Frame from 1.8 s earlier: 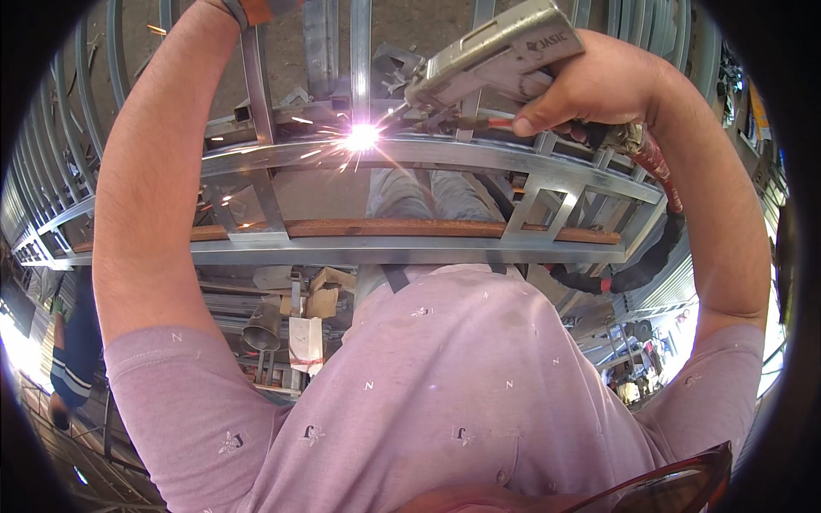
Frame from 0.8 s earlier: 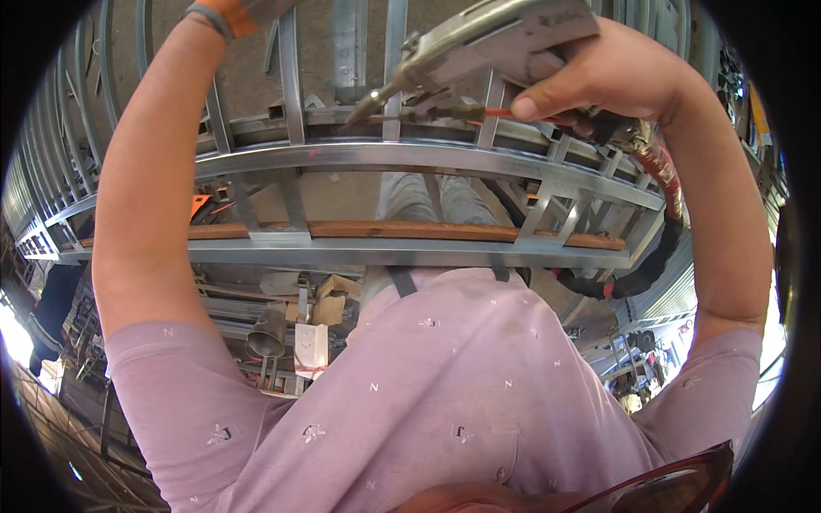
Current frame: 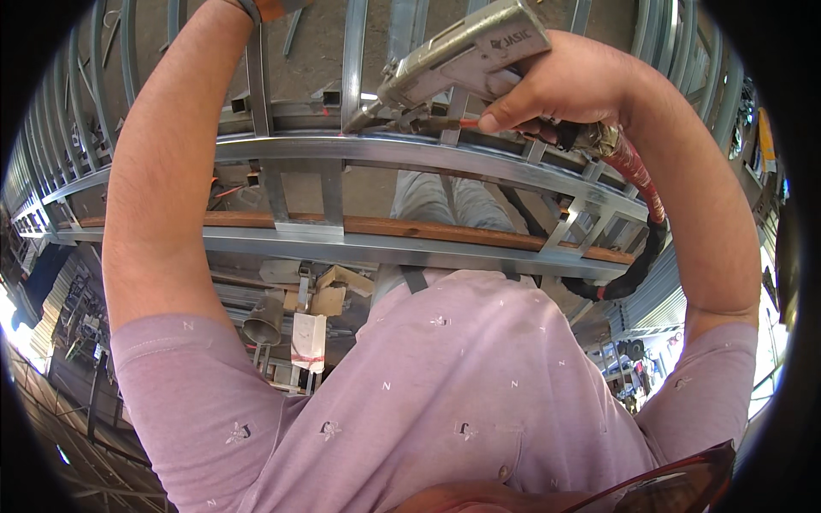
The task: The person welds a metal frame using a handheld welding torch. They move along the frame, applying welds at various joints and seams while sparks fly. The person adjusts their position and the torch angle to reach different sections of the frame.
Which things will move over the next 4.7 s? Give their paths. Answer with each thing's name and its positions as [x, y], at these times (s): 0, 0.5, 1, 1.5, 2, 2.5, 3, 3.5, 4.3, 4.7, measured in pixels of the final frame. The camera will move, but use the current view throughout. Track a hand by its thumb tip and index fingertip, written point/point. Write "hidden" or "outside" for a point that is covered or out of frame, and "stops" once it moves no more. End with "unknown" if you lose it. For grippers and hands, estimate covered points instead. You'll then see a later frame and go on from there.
silver handheld welding torch: [470, 59] [471, 60] [470, 62] [478, 63] [490, 66] [501, 50] [508, 51] [397, 54] [367, 58] [369, 56]
right hand: [485, 133]/[488, 109] [490, 136]/[487, 111] [498, 144]/[485, 109] [502, 138]/[494, 105] [515, 140]/[505, 107] [510, 133]/[507, 113] [503, 154]/[484, 119] [413, 138]/[417, 109] [399, 127]/[403, 112] [401, 126]/[398, 107]

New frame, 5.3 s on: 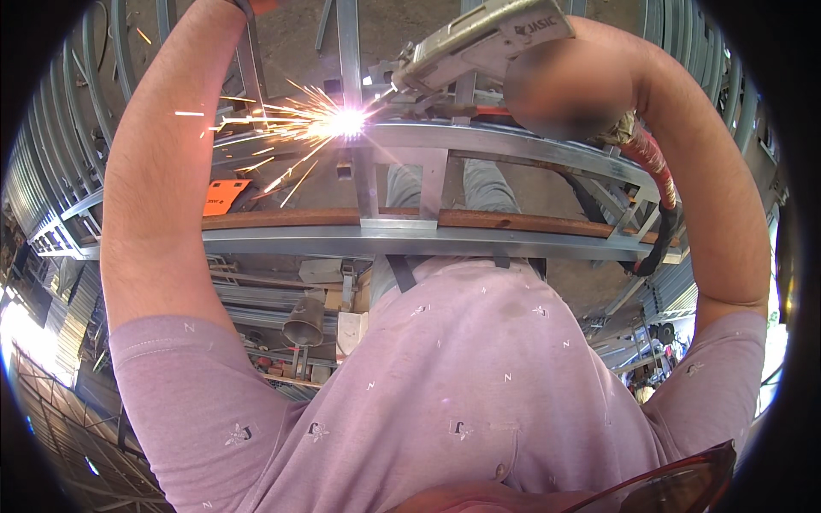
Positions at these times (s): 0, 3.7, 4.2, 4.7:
silver handheld welding torch: [488, 45] [375, 38] [381, 36] [382, 20]
right hand: [531, 123]/[506, 92] [419, 104]/[413, 78] [427, 103]/[418, 77] [423, 106]/[412, 83]

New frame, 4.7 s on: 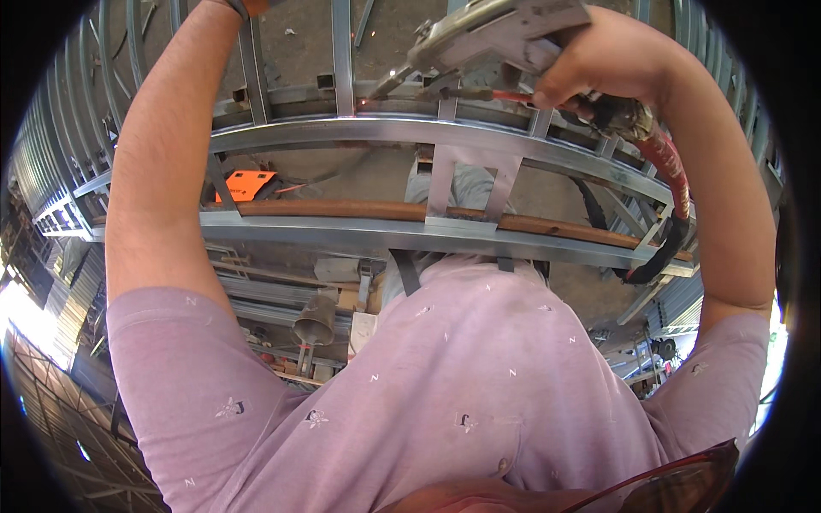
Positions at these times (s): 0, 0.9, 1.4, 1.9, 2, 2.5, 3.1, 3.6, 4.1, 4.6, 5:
silver handheld welding torch: [503, 33] [356, 39] [348, 45] [345, 47] [345, 46] [357, 44] [369, 42] [381, 25] [219, 41] [249, 57] [254, 57]
right hand: [535, 119]/[516, 95] [395, 115]/[395, 82] [379, 111]/[381, 83] [383, 110]/[386, 85] [384, 110]/[387, 83] [397, 107]/[393, 79] [415, 106]/[407, 73] [421, 100]/[413, 66] [245, 118]/[260, 88] [271, 112]/[284, 87] [277, 111]/[289, 88]

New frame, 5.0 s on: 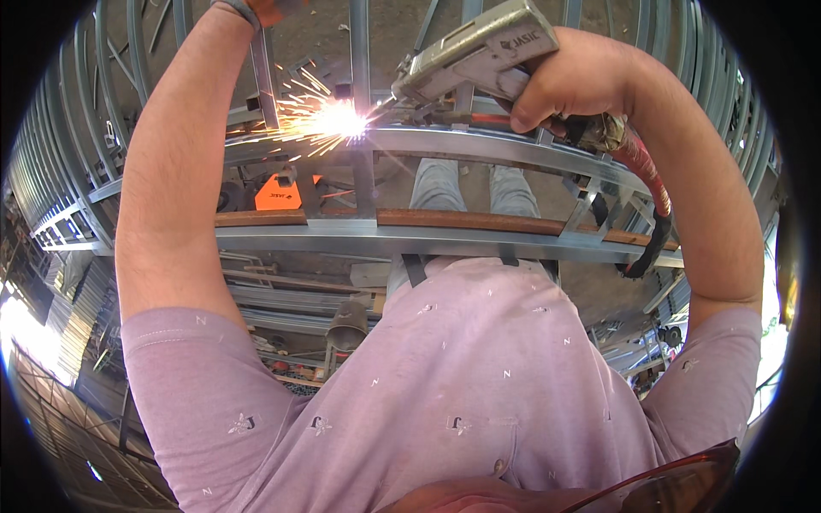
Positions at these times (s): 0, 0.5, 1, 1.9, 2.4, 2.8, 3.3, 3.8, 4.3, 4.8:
silver handheld welding torch: [477, 58] [477, 59] [486, 59] [517, 45] [534, 28] [373, 45] [351, 54] [356, 55] [361, 53] [370, 55]
left hand: outside outside outside outside outside outside [264, 5]/outside stops
right hand: [522, 130]/[507, 104] [524, 130]/[508, 102] [532, 132]/[513, 98] [549, 134]/[530, 95] [571, 164]/[522, 106] [432, 135]/[421, 97] [400, 122]/[394, 95] [407, 122]/[391, 91] [411, 123]/[399, 90] [423, 120]/[411, 89]

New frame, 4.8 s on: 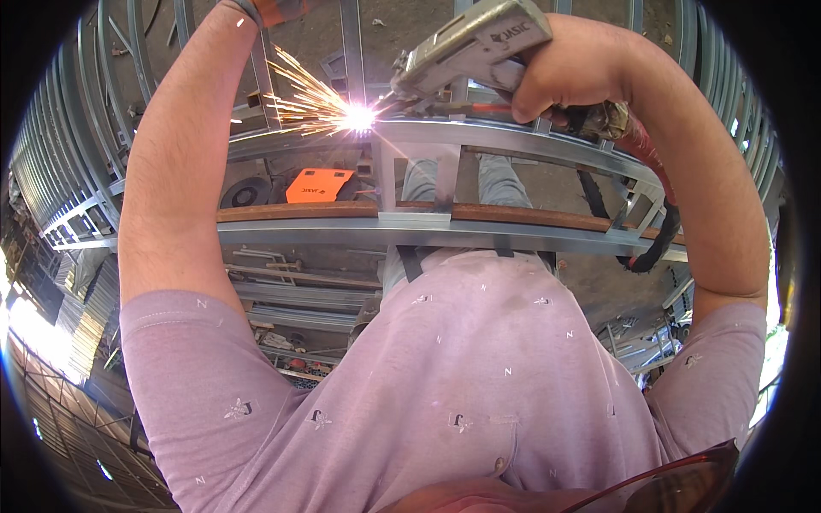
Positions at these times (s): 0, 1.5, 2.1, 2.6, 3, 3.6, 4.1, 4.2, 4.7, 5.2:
silver handheld welding torch: [472, 51] [343, 41] [347, 45] [353, 44] [359, 45] [368, 42] [384, 30] [374, 28] [360, 46] [361, 52]
left hand: outside [259, 7]/outside unknown
right hand: [527, 122]/[505, 89] [390, 105]/[387, 79] [393, 112]/[387, 85] [401, 109]/[393, 84] [406, 105]/[399, 79] [418, 105]/[410, 76] [429, 95]/[419, 70] [424, 91]/[412, 72] [401, 107]/[414, 93] [412, 110]/[416, 94]

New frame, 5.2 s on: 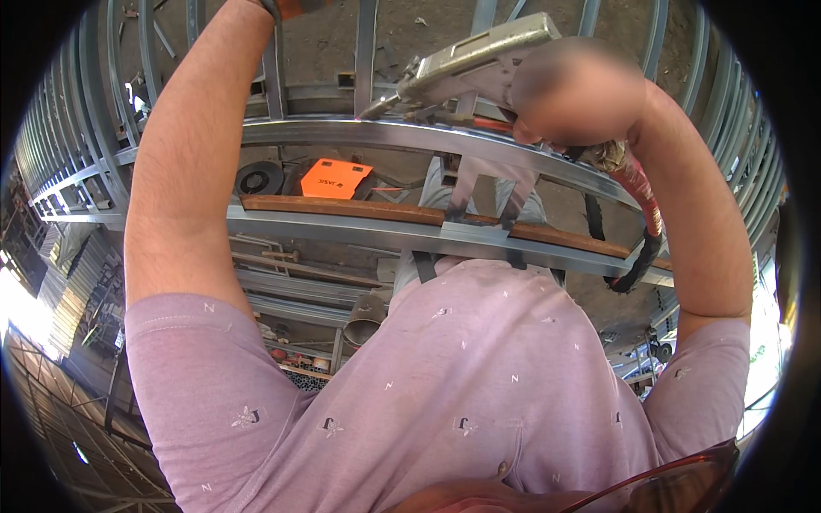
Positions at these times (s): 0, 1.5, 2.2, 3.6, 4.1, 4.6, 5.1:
silver handheld welding torch: [481, 67] [518, 77] [650, 300] [543, 255] [511, 218] [507, 217] [507, 211]
left hand: outside outside [329, 8]/outside [449, 215]/[468, 174] [449, 216]/[471, 179] [448, 212]/[483, 178] [456, 212]/[485, 178]
right hand: [524, 139]/[522, 122] [548, 143]/[541, 120] [625, 319]/[638, 295] [549, 276]/[561, 264] [527, 244]/[538, 235] [521, 241]/[533, 234] [522, 237]/[535, 230]

